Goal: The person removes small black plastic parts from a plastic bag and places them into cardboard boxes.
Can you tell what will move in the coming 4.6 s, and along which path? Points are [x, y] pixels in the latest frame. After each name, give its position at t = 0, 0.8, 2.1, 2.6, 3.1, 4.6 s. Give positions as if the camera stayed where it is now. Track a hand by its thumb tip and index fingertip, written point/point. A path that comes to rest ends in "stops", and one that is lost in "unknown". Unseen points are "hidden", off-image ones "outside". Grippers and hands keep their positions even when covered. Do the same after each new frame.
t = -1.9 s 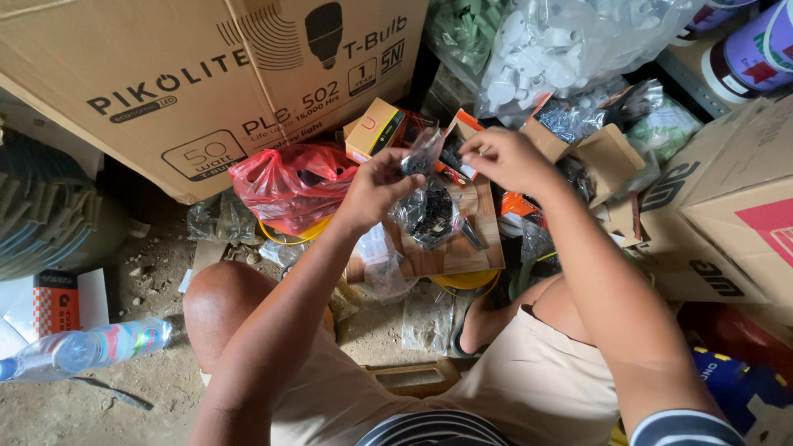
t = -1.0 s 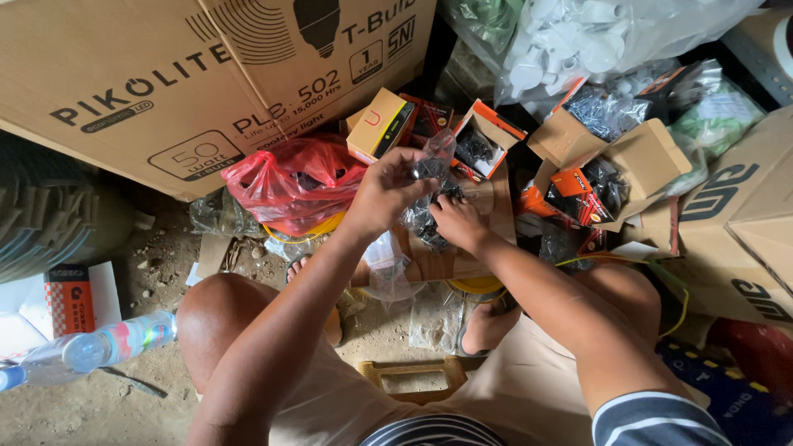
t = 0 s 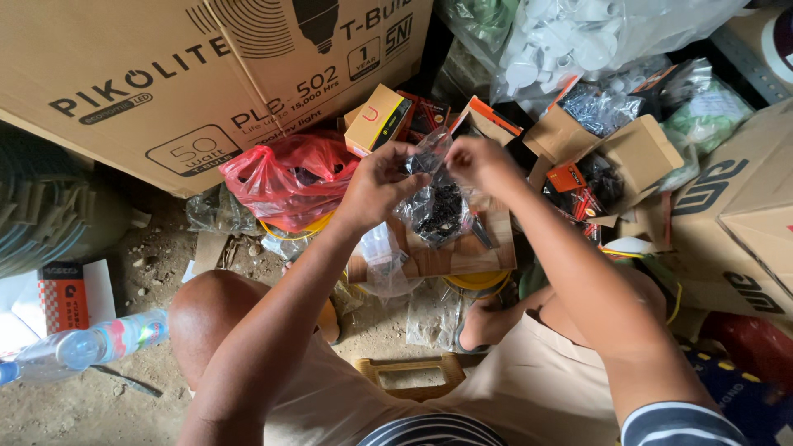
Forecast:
small clear bag of black parts: [426, 157] [435, 176] [431, 154] [429, 153] [430, 155] [439, 159]
left hand: [431, 184]/[423, 158] [445, 194]/[440, 166] [432, 177]/[427, 153] [432, 180]/[426, 154] [434, 181]/[425, 156] [444, 186]/[439, 156]
right hand: [450, 169]/[447, 163] [462, 165]/[449, 169] [444, 216]/[443, 210] [438, 204]/[435, 199] [456, 153]/[451, 144] [443, 227]/[442, 206]

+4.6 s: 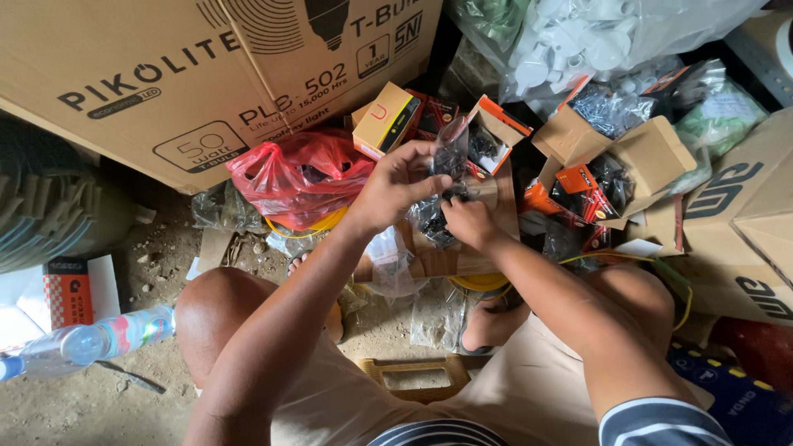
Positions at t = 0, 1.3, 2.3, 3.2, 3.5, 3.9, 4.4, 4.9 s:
small clear bag of black parts: [449, 156] [444, 152] [444, 159] [449, 162] [450, 169] [456, 169] [458, 179] [455, 177]
left hand: [454, 184]/[449, 153] [454, 178]/[447, 152] [453, 187]/[445, 161] [455, 188]/[449, 162] [457, 191]/[451, 166] [460, 193]/[455, 166] [466, 200]/[464, 169] [461, 198]/[459, 174]
right hand: [448, 226]/[448, 205] [450, 199]/[451, 201] [460, 189]/[463, 188] [481, 127]/[471, 117] [468, 150]/[462, 134] [489, 137]/[484, 125] [464, 173]/[455, 169] [476, 180]/[475, 163]

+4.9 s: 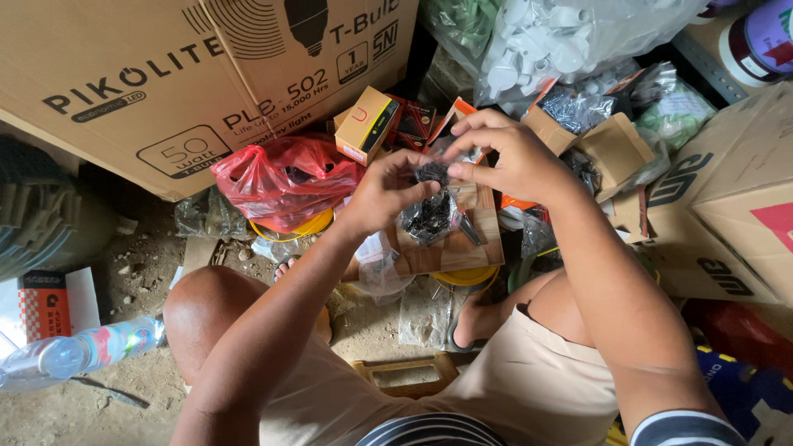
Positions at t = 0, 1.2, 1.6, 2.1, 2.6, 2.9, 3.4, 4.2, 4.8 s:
small clear bag of black parts: [432, 170] [423, 155] [426, 155] [428, 169] [432, 167] [432, 169] stops
left hand: [439, 190]/[436, 167] [411, 139]/[415, 149] [407, 145]/[419, 146] [423, 155]/[425, 148] [420, 145]/[427, 137] [410, 148]/[420, 144] [419, 156]/[420, 147] [415, 154]/[418, 147] [414, 160]/[421, 154]
right hand: [452, 170]/[450, 155] [444, 143]/[442, 142] [448, 141]/[444, 143] [441, 151]/[436, 153] [440, 145]/[437, 141] [449, 147]/[437, 146] [450, 150]/[438, 150] [446, 153]/[442, 149] [452, 154]/[440, 157]

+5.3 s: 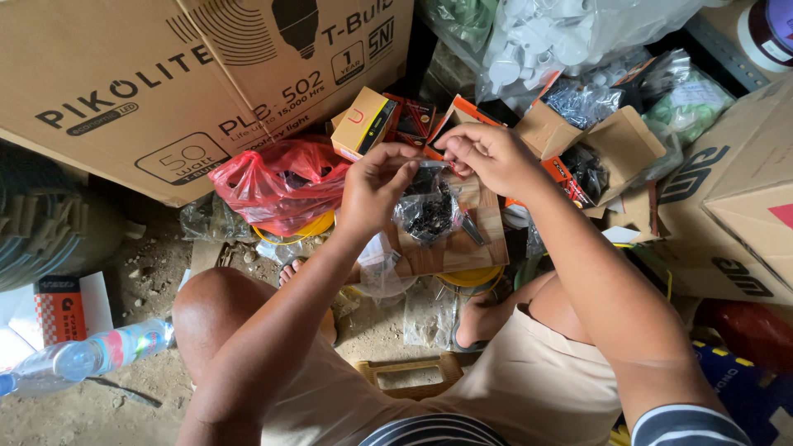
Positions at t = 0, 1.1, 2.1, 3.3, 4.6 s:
small pink and metal stapler: [470, 229] [470, 229] [467, 219] [437, 187] [457, 185]
left hand: [419, 161]/[419, 149] [417, 164]/[422, 164] [411, 169]/[415, 167] [416, 178]/[420, 173] [416, 180]/[418, 171]
right hand: [452, 143]/[443, 148] [442, 169]/[437, 167] [467, 223]/[474, 213] [435, 203]/[439, 174] [446, 195]/[444, 167]

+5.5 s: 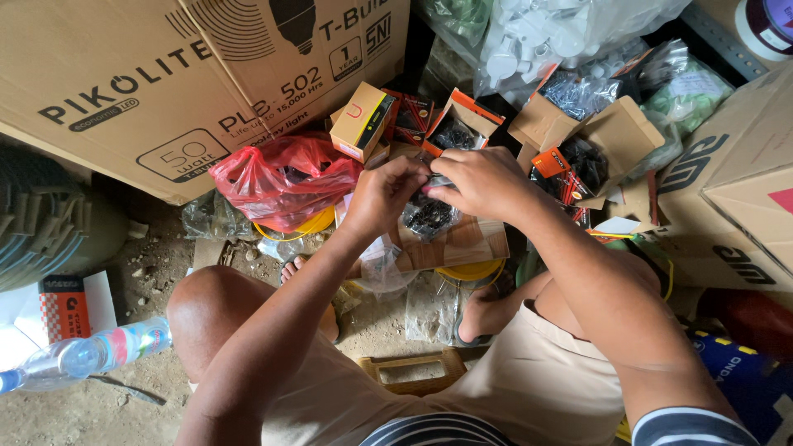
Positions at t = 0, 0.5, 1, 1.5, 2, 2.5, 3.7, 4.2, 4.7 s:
small clear bag of black parts: [421, 191] [421, 187] [424, 178] [423, 179] [376, 141] [377, 138] [426, 170] [449, 144] [457, 138]
small pink and metal stapler: [437, 180] [444, 155] [450, 148] [454, 149] [470, 197] [465, 218] [469, 232] stops
left hand: [426, 178]/[429, 174] [417, 168]/[421, 166] [405, 156]/[405, 152] [441, 195]/[427, 185] [393, 155]/[383, 144] [386, 146]/[385, 143] [425, 178]/[415, 172] [415, 183]/[410, 168] [400, 168]/[399, 157]
right hand: [434, 188]/[433, 174] [448, 154]/[445, 148] [438, 160]/[451, 170] [442, 163]/[461, 173] [469, 212]/[476, 206] [455, 233]/[481, 212] [423, 190]/[425, 188] [456, 144]/[470, 141] [438, 205]/[442, 213]

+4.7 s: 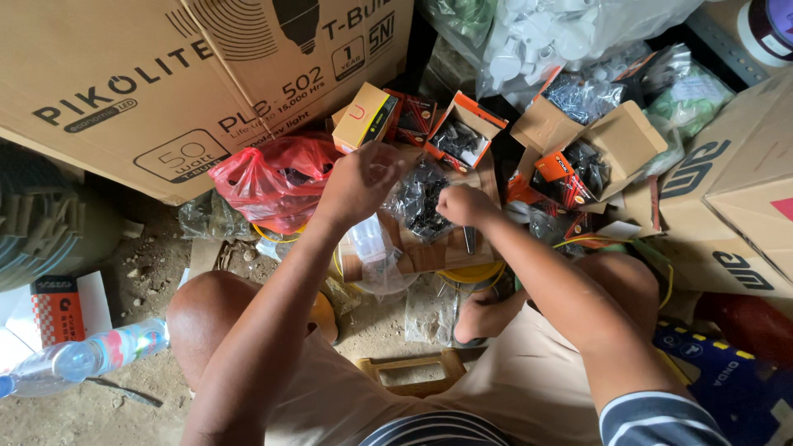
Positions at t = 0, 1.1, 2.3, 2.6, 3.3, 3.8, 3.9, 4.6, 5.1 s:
small empty clear plastic bag: hidden [370, 233] [377, 229] [410, 181] [416, 179] [409, 168] stops
left hand: [403, 171]/[402, 159] [387, 165]/[385, 153] [384, 170]/[377, 157] [403, 166]/[379, 152] [422, 152]/[423, 152] [417, 151]/[410, 156] [416, 147]/[416, 153] [418, 163]/[405, 168] [417, 164]/[404, 166]
right hand: [439, 205]/[442, 213] [373, 222]/[386, 224] [393, 227]/[395, 224] [424, 195]/[423, 194] [417, 209]/[419, 208] [446, 198]/[449, 185] [451, 197]/[454, 185] [454, 204]/[456, 187] [459, 204]/[460, 189]

